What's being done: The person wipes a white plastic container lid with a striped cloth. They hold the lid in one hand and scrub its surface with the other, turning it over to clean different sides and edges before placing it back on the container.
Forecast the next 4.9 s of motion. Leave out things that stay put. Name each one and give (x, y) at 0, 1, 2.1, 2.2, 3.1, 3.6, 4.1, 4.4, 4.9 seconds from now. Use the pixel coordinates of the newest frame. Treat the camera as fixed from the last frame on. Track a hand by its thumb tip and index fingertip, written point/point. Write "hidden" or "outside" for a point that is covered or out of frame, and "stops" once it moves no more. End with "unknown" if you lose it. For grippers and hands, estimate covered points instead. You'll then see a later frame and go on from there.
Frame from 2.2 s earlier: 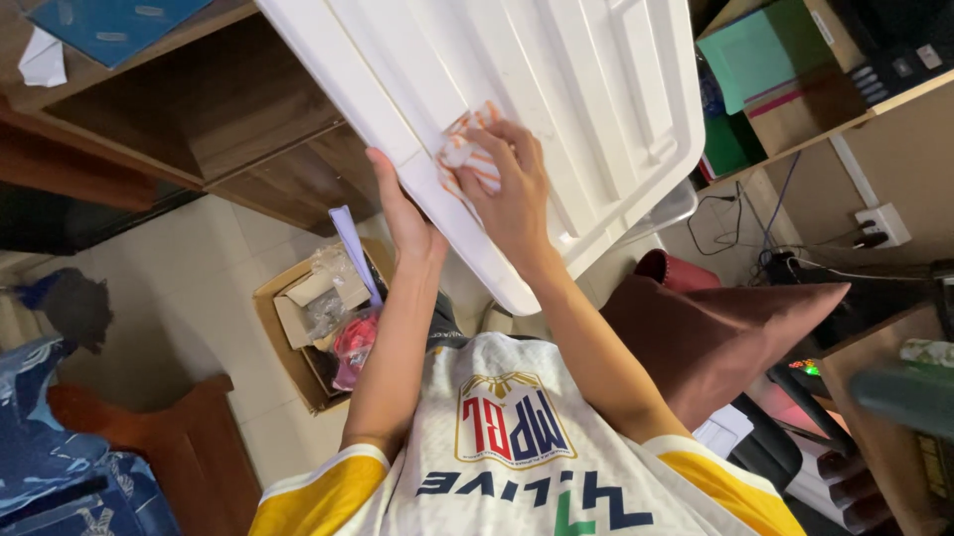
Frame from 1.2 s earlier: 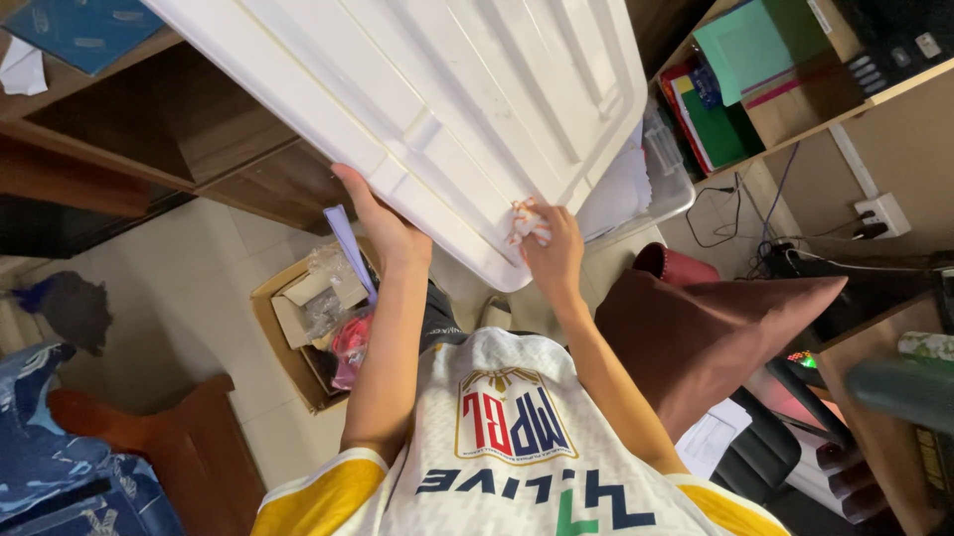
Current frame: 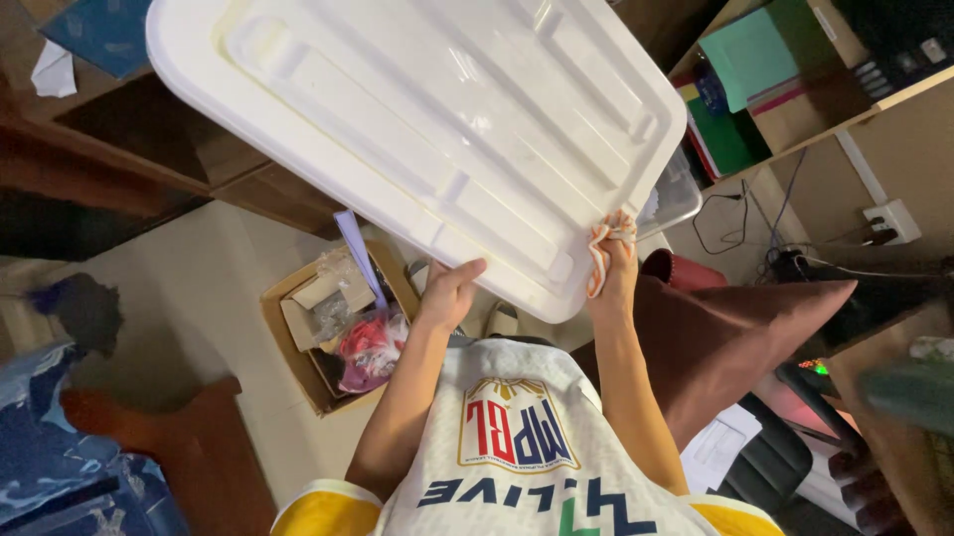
white plastic container lid: (432, 119) (247, 181) (326, 202) (320, 201) (363, 215) (340, 222) (371, 223) (391, 209) (404, 222)
orange and white striped cloth: (608, 243) (475, 266) (336, 270) (372, 279) (315, 166) (248, 143) (232, 148) (204, 217) (317, 186)
left hand: (481, 265)/(472, 230) (409, 318)/(395, 283) (387, 366)/(382, 325) (385, 365)/(379, 323) (373, 382)/(370, 330) (350, 391)/(339, 334) (356, 405)/(355, 348) (369, 396)/(361, 338) (354, 402)/(349, 348)
right hand: (603, 236)/(613, 216) (472, 286)/(490, 259) (350, 287)/(337, 263) (380, 294)/(372, 274) (310, 186)/(321, 143) (279, 161)/(239, 122) (255, 167)/(220, 133) (246, 239)/(201, 219) (341, 196)/(328, 148)

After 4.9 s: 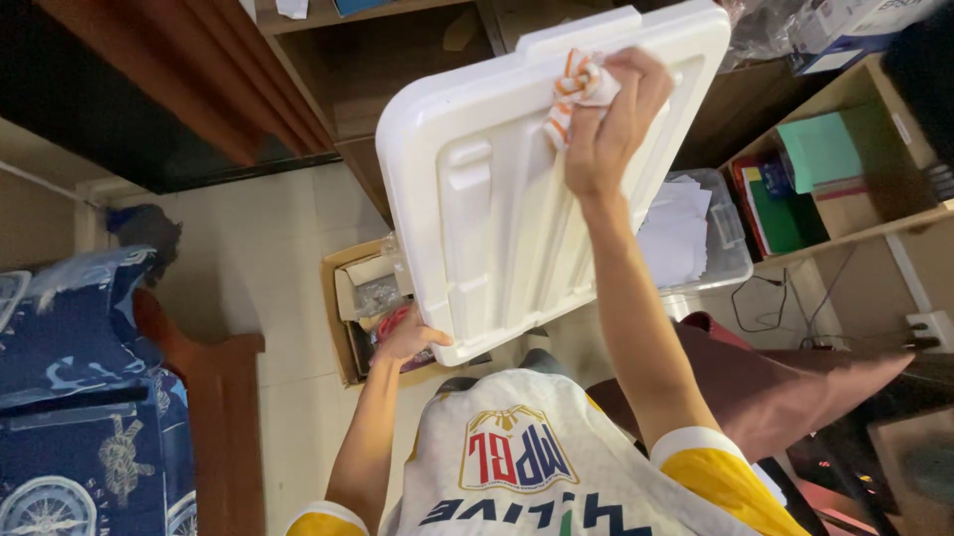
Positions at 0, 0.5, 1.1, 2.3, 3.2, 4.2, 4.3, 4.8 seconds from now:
white plastic container lid: (540, 191) (542, 221) (539, 205) (541, 196) (539, 208) (554, 211) stops
orange and white striped cloth: (578, 92) (598, 105) (563, 137) (511, 227) (683, 216) (479, 193) (484, 191) (495, 184)
left hand: (449, 342)/(453, 294) (453, 346)/(452, 312) (479, 272)/(471, 213) (442, 287)/(430, 267) (415, 308)/(410, 280) (458, 305)/(447, 285) stops
right hand: (593, 105)/(606, 61) (603, 96)/(611, 93) (560, 118)/(575, 114) (503, 249)/(505, 223) (677, 226)/(698, 209) (477, 227)/(468, 197) (475, 224)/(469, 197) (489, 221)/(477, 191)

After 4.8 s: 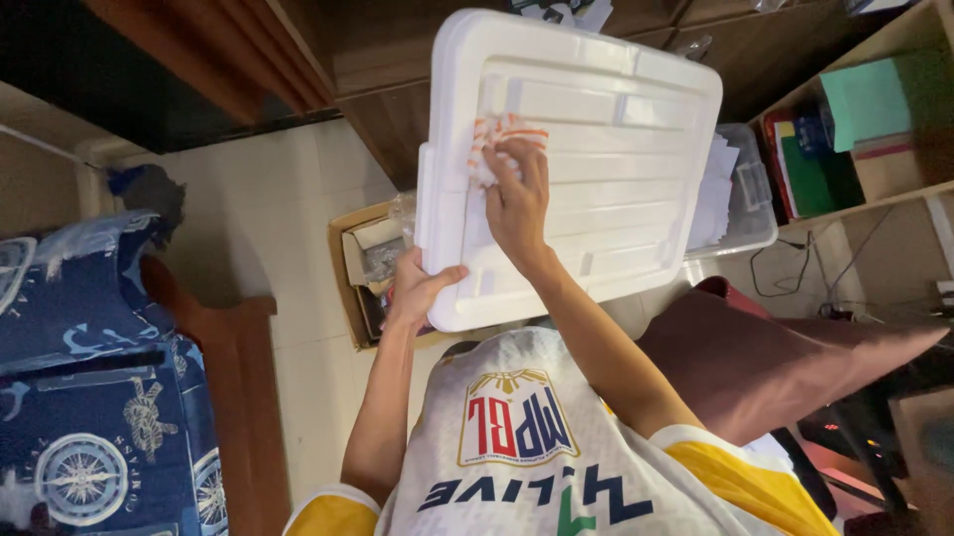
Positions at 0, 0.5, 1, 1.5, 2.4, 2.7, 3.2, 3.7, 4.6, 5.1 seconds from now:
white plastic container lid: (566, 171) (540, 182) (554, 169) (528, 166) (547, 191) (547, 203) (542, 206) (562, 213) (548, 216) (551, 213)
orange and white striped cloth: (501, 146) (640, 141) (594, 143) (648, 155) (521, 121) (525, 133) (546, 152) (570, 141) (544, 145) (604, 148)
left hand: (465, 268)/(454, 249) (428, 289)/(424, 271) (434, 280)/(428, 258) (414, 284)/(408, 255) (445, 281)/(435, 258) (452, 287)/(440, 266) (464, 287)/(454, 267) (477, 294)/(468, 273) (463, 298)/(454, 277) (444, 303)/(437, 285)
right hand: (495, 186)/(482, 154) (631, 158)/(637, 135) (578, 168)/(594, 136) (637, 143)/(639, 142) (523, 138)/(539, 102) (510, 154)/(528, 106) (527, 167)/(543, 143) (553, 166)/(570, 138) (536, 181)/(558, 141) (609, 174)/(614, 135)

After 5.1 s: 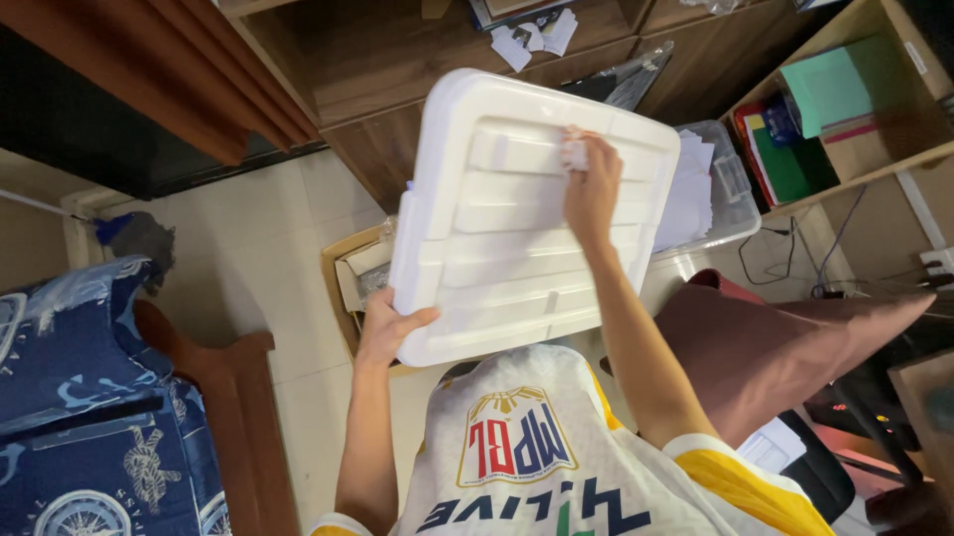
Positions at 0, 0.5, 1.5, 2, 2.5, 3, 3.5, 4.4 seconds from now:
white plastic container lid: (531, 217) (545, 219) (550, 210) (522, 222) (520, 232) (516, 254) (496, 236) (525, 234)
orange and white striped cloth: (574, 150) (543, 146) (498, 177) (527, 166) (550, 154) (580, 124) (534, 163) (571, 167)
left hand: (435, 314)/(428, 297) (445, 312)/(436, 295) (455, 303)/(447, 279) (456, 304)/(446, 286) (454, 312)/(443, 292) (438, 325)/(429, 305) (411, 271)/(388, 234) (429, 225)/(417, 211)
right hand: (582, 174)/(582, 138) (540, 159)/(540, 137) (503, 211)/(500, 183) (521, 190)/(520, 156) (548, 165)/(564, 134) (559, 143)/(569, 118) (504, 203)/(525, 167) (560, 170)/(576, 137)

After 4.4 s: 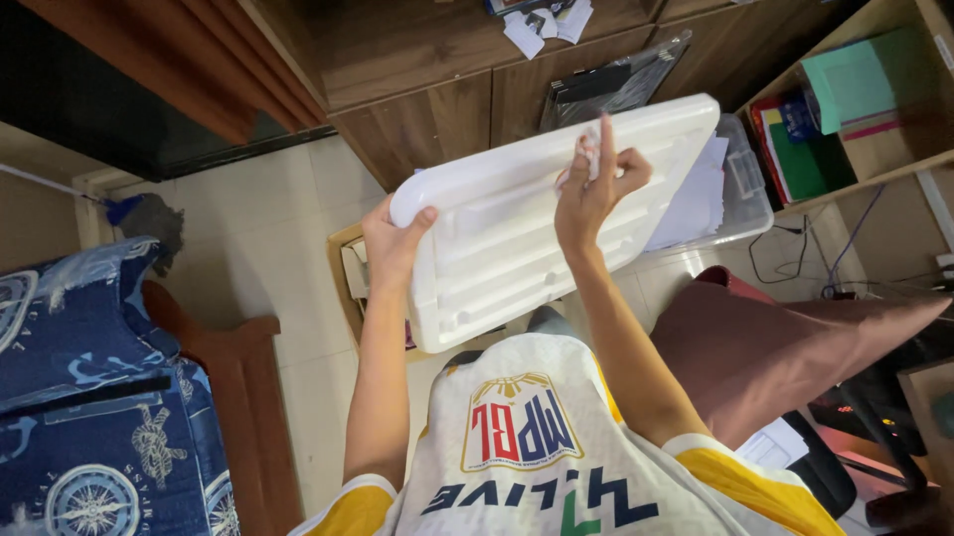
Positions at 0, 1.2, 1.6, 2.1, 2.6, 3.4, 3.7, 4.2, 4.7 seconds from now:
white plastic container lid: (537, 223) (551, 184) (531, 227) (523, 249) (531, 214) (563, 174) (548, 184) (547, 181) (565, 182)
orange and white striped cloth: (586, 156) (557, 146) (562, 136) (550, 191) (495, 191) (527, 180) (618, 90) (599, 104) (645, 68)
left hand: (440, 212)/(428, 198) (381, 219)/(389, 195) (381, 243)/(383, 224) (404, 251)/(383, 218) (508, 235)/(479, 197) (485, 200)/(455, 204) (485, 213)/(452, 218) (461, 224)/(439, 223) (464, 232)/(445, 235)
right hand: (574, 159)/(592, 126) (554, 160)/(566, 130) (593, 129)/(589, 115) (529, 191)/(545, 202) (483, 188)/(497, 181) (525, 202)/(513, 177) (610, 108)/(598, 83) (592, 118)/(589, 106) (639, 71)/(653, 49)

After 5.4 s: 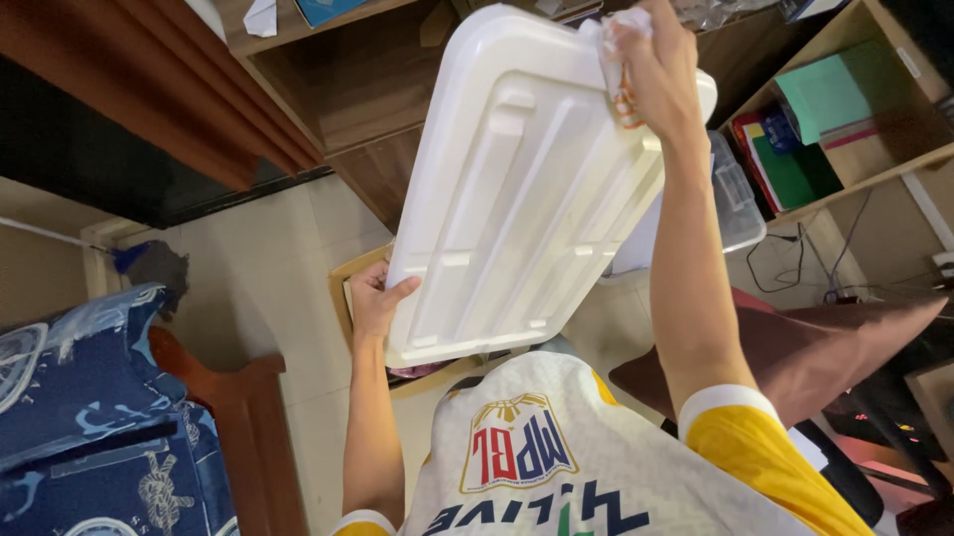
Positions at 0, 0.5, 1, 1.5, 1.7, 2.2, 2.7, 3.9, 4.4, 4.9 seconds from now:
white plastic container lid: (529, 201) (524, 203) (520, 198) (508, 201) (517, 206) (517, 209) (508, 203) (496, 228) (485, 241) (434, 230)
orange and white striped cloth: (623, 60) (532, 108) (490, 143) (487, 154) (462, 185) (453, 186) (513, 240) (423, 199) (438, 235) (395, 289)
left hand: (416, 281)/(406, 283) (449, 251)/(441, 243) (461, 213)/(458, 216) (434, 220)/(439, 217) (447, 218)/(447, 219) (440, 225)/(444, 225) (461, 226)/(454, 224) (457, 279)/(454, 273) (445, 320)/(421, 296) (461, 321)/(441, 329)
right hand: (630, 32)/(628, 7) (503, 126)/(531, 96) (486, 149)/(490, 129) (484, 184)/(475, 172) (461, 209)/(454, 192) (458, 211)/(447, 192) (507, 236)/(512, 230) (447, 247)/(423, 233) (437, 238)/(452, 230) (443, 313)/(415, 298)

